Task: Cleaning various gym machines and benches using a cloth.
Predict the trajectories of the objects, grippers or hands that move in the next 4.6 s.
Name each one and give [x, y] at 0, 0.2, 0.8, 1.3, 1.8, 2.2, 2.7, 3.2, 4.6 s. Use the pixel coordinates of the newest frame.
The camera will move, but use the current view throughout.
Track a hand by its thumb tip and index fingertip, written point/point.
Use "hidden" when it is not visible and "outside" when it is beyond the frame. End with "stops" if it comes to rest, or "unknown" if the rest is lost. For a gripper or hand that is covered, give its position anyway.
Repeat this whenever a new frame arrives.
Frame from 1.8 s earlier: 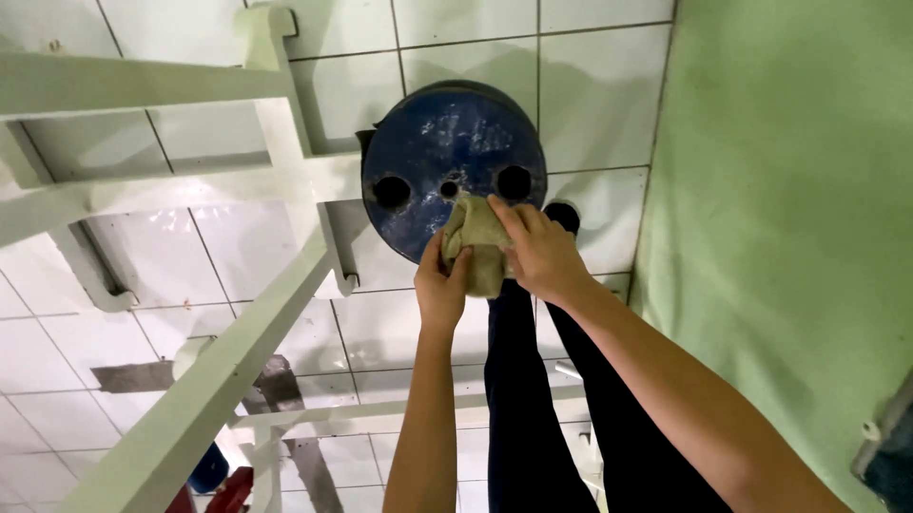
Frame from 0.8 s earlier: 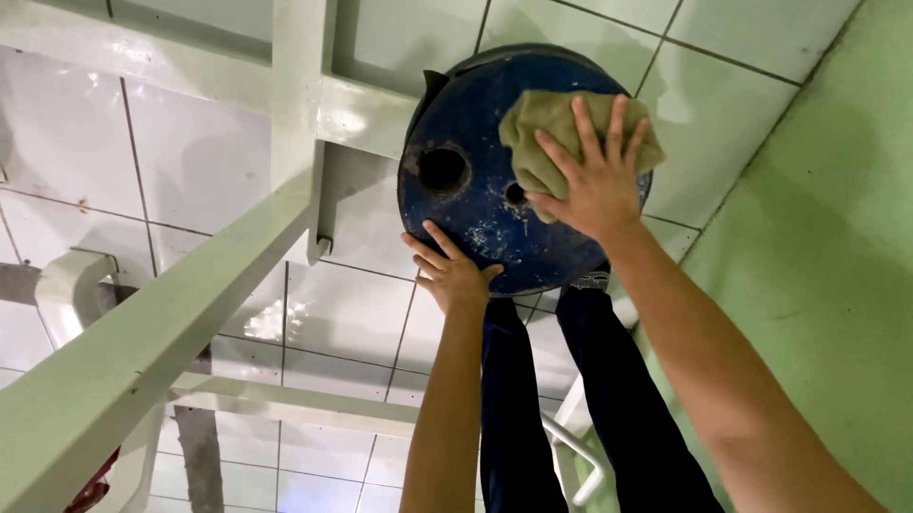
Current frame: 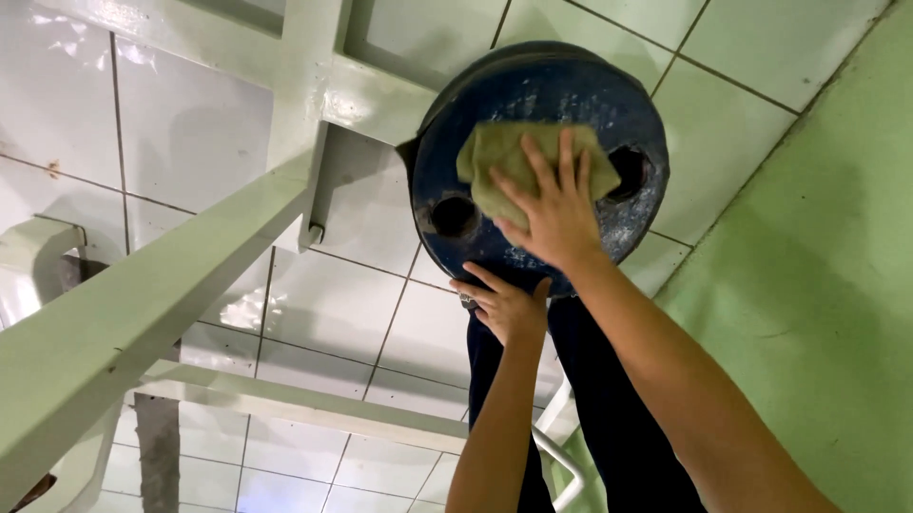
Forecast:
olive green cloth: [531, 171] [593, 210] [578, 221] [566, 183] [603, 118] [627, 161] [582, 163] [518, 137] [557, 241]
blue round twister disc: [539, 174] [545, 173] [550, 171] [559, 166] [555, 166] [558, 165] [560, 164] [558, 158] [558, 156]
left hand: [548, 283]/[467, 266] [515, 281]/[433, 262] [525, 289]/[449, 257] [485, 209]/[444, 165] [532, 255]/[470, 218] [531, 269]/[484, 240] [470, 199]/[425, 179] [501, 228]/[430, 212] [489, 220]/[483, 183]
right hand: [492, 215]/[485, 166] [561, 253]/[555, 209] [547, 274]/[538, 228] [526, 230]/[528, 182] [540, 166]/[575, 99] [570, 209]/[605, 137] [532, 215]/[547, 151] [471, 186]/[474, 120] [528, 284]/[524, 240]

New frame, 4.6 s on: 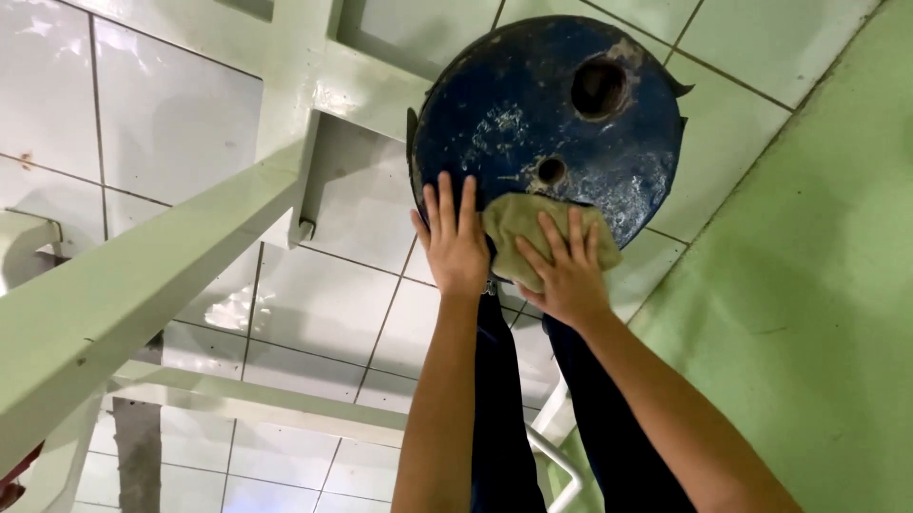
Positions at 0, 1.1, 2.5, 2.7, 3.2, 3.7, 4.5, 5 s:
olive green cloth: [546, 238] [593, 123] [504, 155] [495, 213] [528, 171] [624, 149] [584, 114] [622, 184]
blue round twister disc: [546, 151] [534, 158] [534, 169] [534, 174] [542, 175] [545, 173] [551, 161] [555, 159]
left hand: [476, 217]/[471, 177] [497, 232]/[454, 186] [549, 322]/[540, 278] [545, 323]/[550, 292] [475, 289]/[466, 253] [476, 251]/[441, 213] [432, 205]/[405, 166] [433, 238]/[407, 202]
right hand: [517, 283]/[513, 237] [520, 164]/[580, 104] [464, 201]/[462, 136] [494, 266]/[452, 226] [493, 222]/[492, 172] [566, 180]/[599, 128] [518, 149]/[547, 107] [571, 219]/[591, 172]

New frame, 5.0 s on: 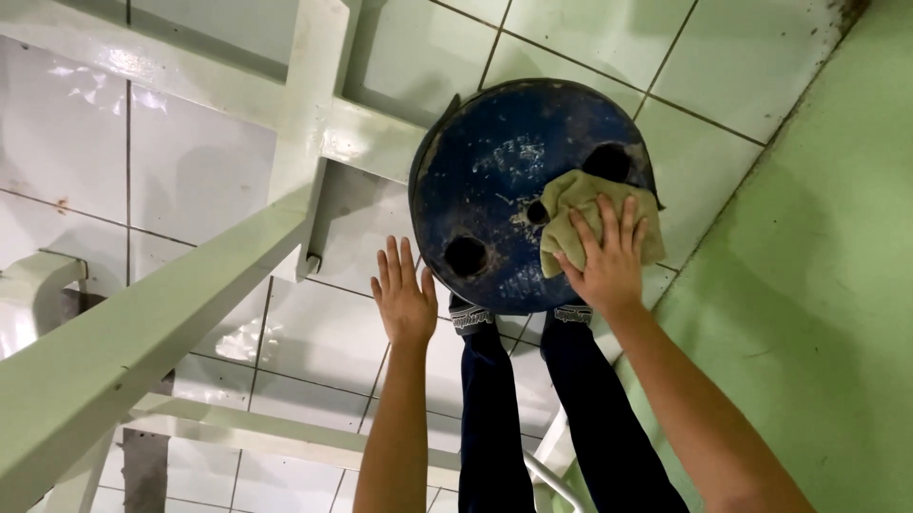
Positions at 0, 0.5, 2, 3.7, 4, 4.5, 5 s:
olive green cloth: [596, 219] [498, 296] [588, 348] hidden hidden hidden hidden
blue round twister disc: [534, 200] [528, 199] [526, 220] [527, 231] stops
left hand: [429, 272]/[404, 240] [422, 281]/[397, 256] [552, 376]/[524, 344] unknown
right hand: [553, 251]/[568, 210] [498, 329]/[458, 305] [606, 384]/[590, 344] outside unknown

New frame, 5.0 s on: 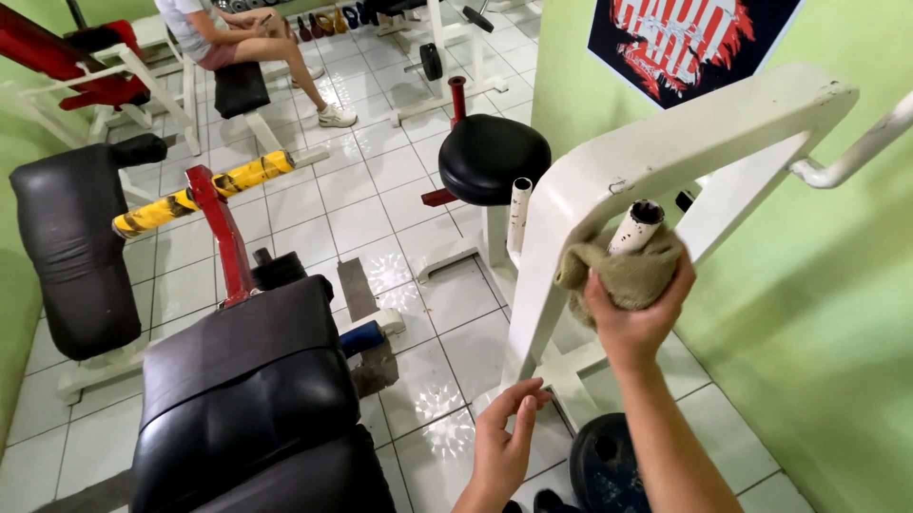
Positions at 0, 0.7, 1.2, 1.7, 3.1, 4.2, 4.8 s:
olive green cloth: [622, 271] [629, 267] [623, 288] [621, 304] [615, 291] [615, 277] [661, 300]
left hand: [533, 398]/[541, 384] [544, 356]/[546, 337] [562, 322]/[544, 290] [600, 306]/[568, 260] [548, 275]/[531, 235] [568, 279]/[545, 238] [614, 335]/[618, 322]
right hand: [593, 270]/[672, 235] [602, 277]/[675, 224] [604, 304]/[652, 243] [601, 321]/[660, 267] [593, 311]/[649, 263] [881, 225]/[890, 244] [627, 258]/[701, 252]

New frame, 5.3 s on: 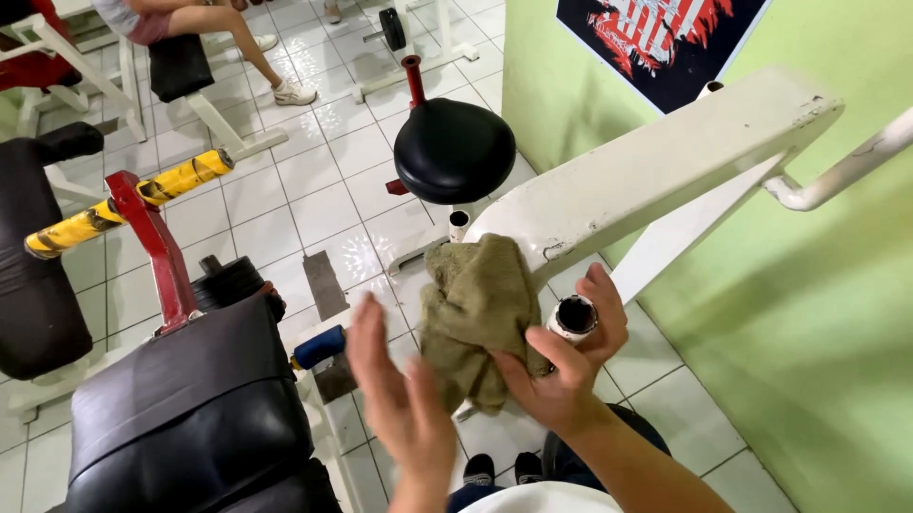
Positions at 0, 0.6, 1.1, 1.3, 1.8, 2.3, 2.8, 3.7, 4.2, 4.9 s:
olive green cloth: [481, 321] [503, 320] [511, 279] [485, 328] [507, 251] [485, 264] [477, 314] [673, 181] [700, 137] [632, 172]
left hand: [420, 353]/[374, 305] [524, 366]/[516, 351] [503, 308]/[484, 261] [497, 345]/[459, 318] [533, 292]/[462, 236] [513, 305]/[436, 243] [496, 335]/[439, 311] [520, 232]/[526, 189] [520, 246]/[514, 195] [514, 272]/[527, 227]
right hand: [493, 336]/[538, 335] [605, 383]/[605, 298] [596, 256]/[550, 202] [561, 275]/[515, 226] [559, 292]/[581, 226] [549, 286]/[564, 209] [557, 303]/[559, 226] [684, 218]/[697, 153] [678, 158]/[732, 82] [617, 187]/[651, 125]

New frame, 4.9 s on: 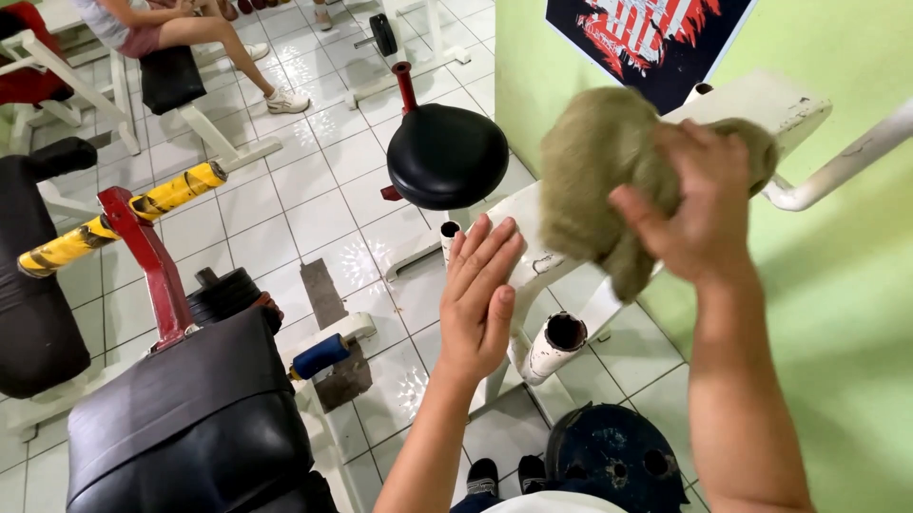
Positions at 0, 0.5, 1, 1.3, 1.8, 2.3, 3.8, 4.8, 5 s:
olive green cloth: [628, 178] [656, 172] [650, 172] [595, 207] [701, 151] [672, 163] [687, 155] [601, 203] [674, 165]
left hand: [512, 283]/[524, 237] [513, 277]/[488, 218] [532, 293]/[536, 237] [521, 291]/[497, 225] [529, 294]/[536, 237] [515, 290]/[527, 236] [527, 290]/[538, 238] [530, 286]/[510, 222] [530, 290]/[534, 232]
right hand: [613, 194]/[646, 130] [631, 185]/[645, 97] [621, 190]/[644, 162] [509, 295]/[553, 207] [681, 162]/[711, 145] [659, 165]/[672, 132] [668, 171]/[673, 166] [549, 246]/[550, 225] [648, 204]/[643, 170]

